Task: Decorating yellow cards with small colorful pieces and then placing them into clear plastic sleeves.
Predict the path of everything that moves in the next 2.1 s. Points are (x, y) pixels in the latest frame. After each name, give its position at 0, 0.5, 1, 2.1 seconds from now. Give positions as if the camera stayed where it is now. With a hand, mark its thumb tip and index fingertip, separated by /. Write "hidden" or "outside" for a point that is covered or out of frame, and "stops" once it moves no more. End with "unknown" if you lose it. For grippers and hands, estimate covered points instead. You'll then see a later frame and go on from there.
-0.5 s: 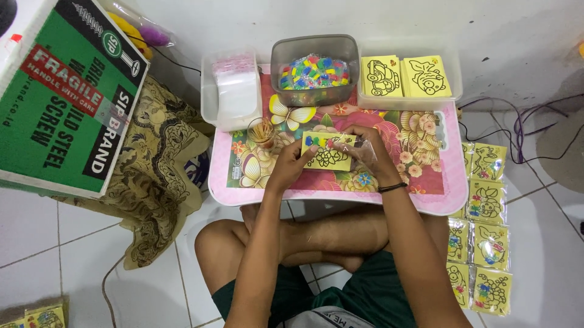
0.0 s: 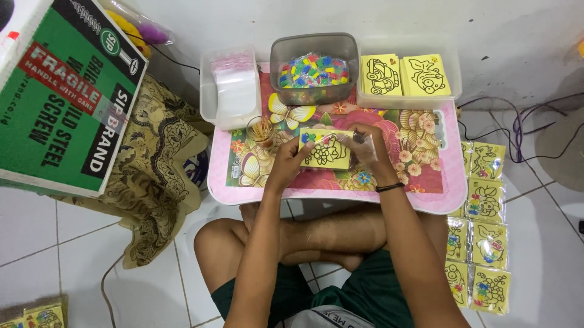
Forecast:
yellow card with colorful pieces in a clear plastic sleeve: (326, 149) (325, 145) (318, 137) (334, 135)
left hand: (310, 144)/(313, 151) (310, 139)/(314, 145) (302, 132)/(308, 137) (302, 140)/(307, 133)
right hand: (339, 131)/(345, 133) (356, 120)/(358, 127) (363, 122)/(359, 134) (276, 146)/(268, 136)

